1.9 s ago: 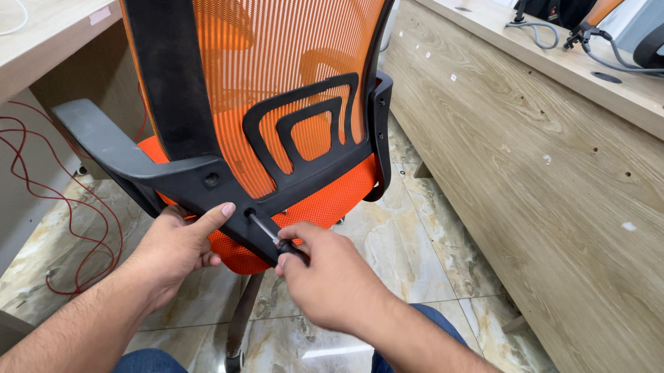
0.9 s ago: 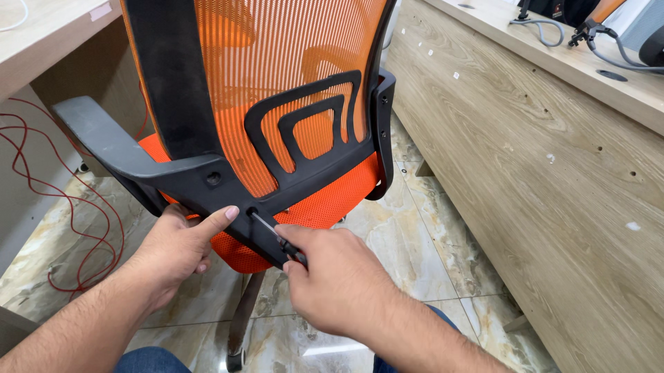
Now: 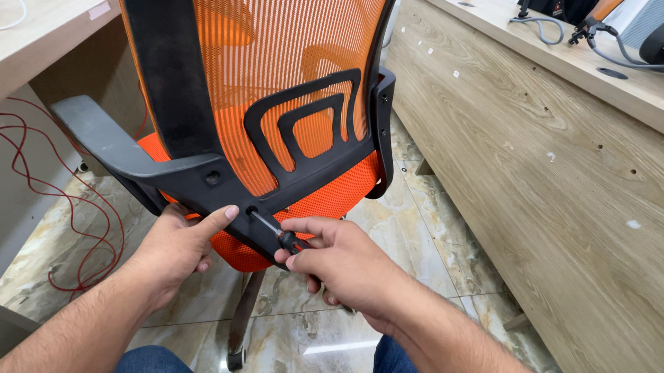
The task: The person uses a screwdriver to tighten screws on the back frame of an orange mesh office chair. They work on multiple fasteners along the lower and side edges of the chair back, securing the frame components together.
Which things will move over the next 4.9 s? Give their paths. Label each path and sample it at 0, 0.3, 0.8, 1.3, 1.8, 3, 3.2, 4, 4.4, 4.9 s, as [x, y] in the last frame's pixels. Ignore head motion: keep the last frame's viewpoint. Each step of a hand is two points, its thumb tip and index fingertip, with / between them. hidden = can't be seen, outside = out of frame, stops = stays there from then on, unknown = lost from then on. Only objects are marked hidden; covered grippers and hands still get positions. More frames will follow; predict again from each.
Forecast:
black and red screwdriver: [292, 243] [303, 254] [292, 246] [288, 247] [304, 240] [284, 239] [288, 240] [303, 255] [292, 246] [306, 248]
right hand: [286, 260]/[274, 224] [301, 239]/[280, 243] [286, 249]/[276, 228] [294, 268]/[286, 238] [305, 219]/[290, 231] [291, 260]/[275, 234] [276, 241]/[274, 226] [292, 240]/[279, 223] [288, 261]/[275, 233] [303, 226]/[281, 228]

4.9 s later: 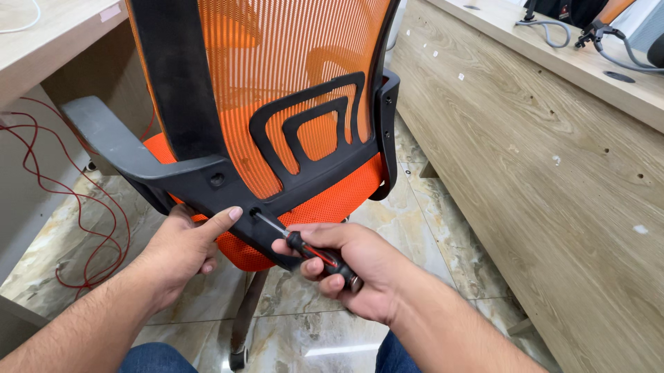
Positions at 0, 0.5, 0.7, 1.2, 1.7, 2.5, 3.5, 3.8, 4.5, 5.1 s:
black and red screwdriver: [309, 252] [305, 258] [310, 255] [304, 262] [289, 253] [287, 249] [306, 251] [298, 245] [307, 252] [308, 249]
right hand: [306, 230]/[285, 231] [296, 244]/[281, 231] [302, 234]/[282, 230] [291, 248]/[277, 228] [292, 272]/[276, 235] [300, 282]/[286, 262] [304, 231]/[291, 232] [294, 250]/[278, 243] [302, 240]/[282, 234] [305, 225]/[281, 230]

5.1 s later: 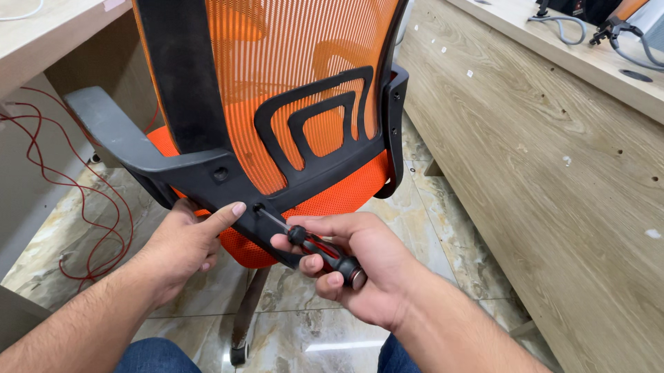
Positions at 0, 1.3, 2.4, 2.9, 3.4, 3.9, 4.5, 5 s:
black and red screwdriver: [313, 246] [298, 245] [303, 245] [314, 247] [303, 244] [305, 241] [302, 235] [313, 235]
left hand: [244, 202]/[229, 211] [247, 204]/[233, 214] [247, 204]/[235, 220] [246, 203]/[233, 218] [245, 207]/[230, 217] [245, 205]/[230, 214] [239, 213]/[223, 217] [177, 228]/[180, 232]
right hand: [310, 222]/[285, 226] [294, 270]/[286, 231] [303, 260]/[287, 242] [312, 236]/[292, 232] [302, 259]/[293, 238] [305, 244]/[290, 227] [305, 239]/[295, 234] [316, 240]/[307, 230]

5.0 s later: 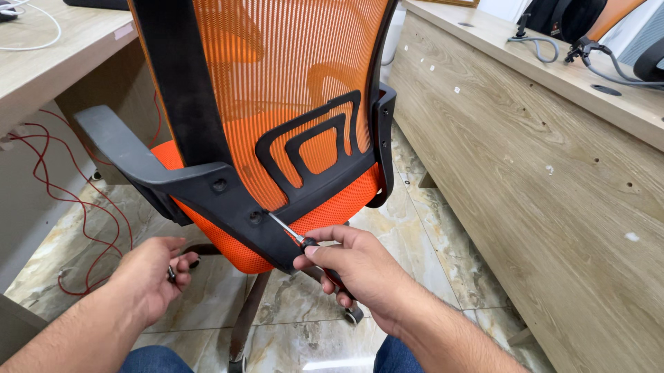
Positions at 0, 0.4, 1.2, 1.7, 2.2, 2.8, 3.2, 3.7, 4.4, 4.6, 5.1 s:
black and red screwdriver: [310, 247] [315, 236] [311, 233] [310, 231] [303, 237] stops
left hand: [179, 243]/[182, 247] [172, 243]/[172, 232] [150, 187]/[190, 191] [190, 136]/[139, 117] [231, 195]/[184, 197] [221, 194]/[197, 179] [216, 198]/[192, 177] [220, 197]/[191, 177] [223, 196]/[197, 176] [227, 196]/[201, 175] [241, 207]/[206, 182]
right hand: [313, 251]/[305, 242] [313, 243]/[307, 238] [309, 240]/[304, 249] [307, 233]/[300, 252] [303, 242]/[298, 260] [301, 244]/[297, 263] [301, 241]/[294, 260] [302, 245]/[297, 263] [298, 246]/[305, 263] [299, 247]/[302, 259] [304, 241]/[293, 259]

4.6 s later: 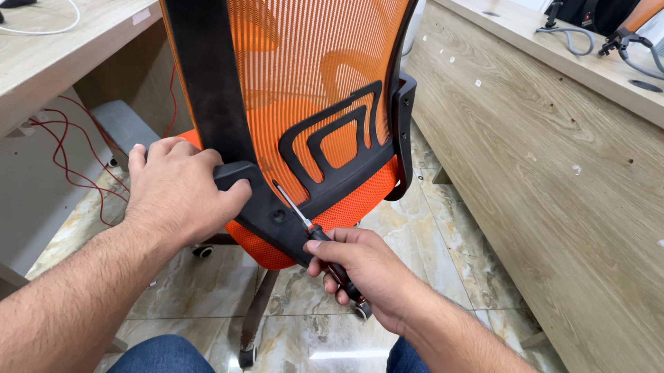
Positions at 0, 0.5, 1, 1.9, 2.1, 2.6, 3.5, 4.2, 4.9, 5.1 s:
black and red screwdriver: [319, 236] [315, 236] [323, 254] [329, 269] [329, 267] [321, 251] [317, 249] [323, 255] [342, 236] [345, 234]
left hand: [239, 190]/[213, 167] [253, 201]/[218, 175] [254, 212]/[220, 186] [254, 212]/[219, 185] [254, 212]/[219, 183] [253, 213]/[219, 183] [250, 214]/[217, 173] [245, 190]/[197, 158] [219, 192]/[181, 150] [207, 192]/[171, 154]
right hand: [311, 242]/[313, 254] [317, 237]/[305, 255] [322, 261]/[315, 275] [331, 255]/[315, 278] [334, 254]/[311, 272] [321, 264]/[317, 261] [320, 259]/[307, 241] [324, 245]/[301, 245] [348, 240]/[336, 245] [349, 237]/[341, 241]

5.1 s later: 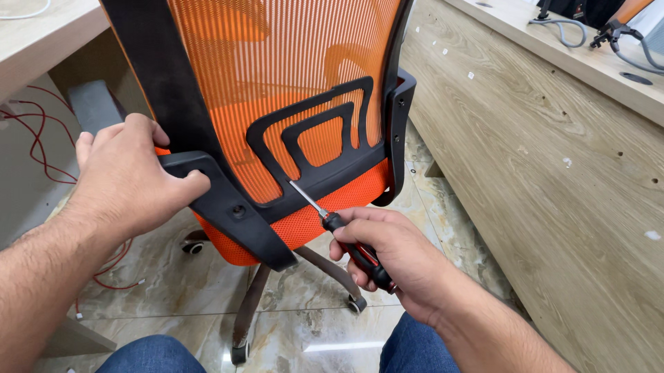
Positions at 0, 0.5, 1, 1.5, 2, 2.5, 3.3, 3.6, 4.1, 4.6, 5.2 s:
black and red screwdriver: [338, 227] [354, 213] [364, 213] [397, 199] [405, 212] [401, 229] [389, 227] [394, 231] [390, 236] [410, 209] [392, 198]
orange mesh office chair: [270, 146] [271, 147] [265, 145] [262, 144] [251, 143] [218, 141] [227, 148] [228, 153] [224, 152] [227, 157] [230, 160]
left hand: [195, 184]/[156, 144] [188, 180]/[156, 172] [161, 171]/[136, 152] [200, 175]/[153, 136] [154, 166]/[123, 152] [84, 162]/[58, 160] [245, 244]/[228, 183] [252, 249]/[247, 189] [249, 231]/[236, 192] [251, 241]/[237, 197] [253, 248]/[240, 203]
right hand: [343, 230]/[334, 234] [348, 212]/[346, 223] [359, 215]/[359, 227] [389, 188]/[387, 202] [396, 202]/[388, 211] [388, 220]/[393, 233] [380, 225]/[379, 237] [387, 212]/[374, 223] [381, 239]/[383, 236] [383, 192]/[388, 213] [358, 201]/[367, 212]

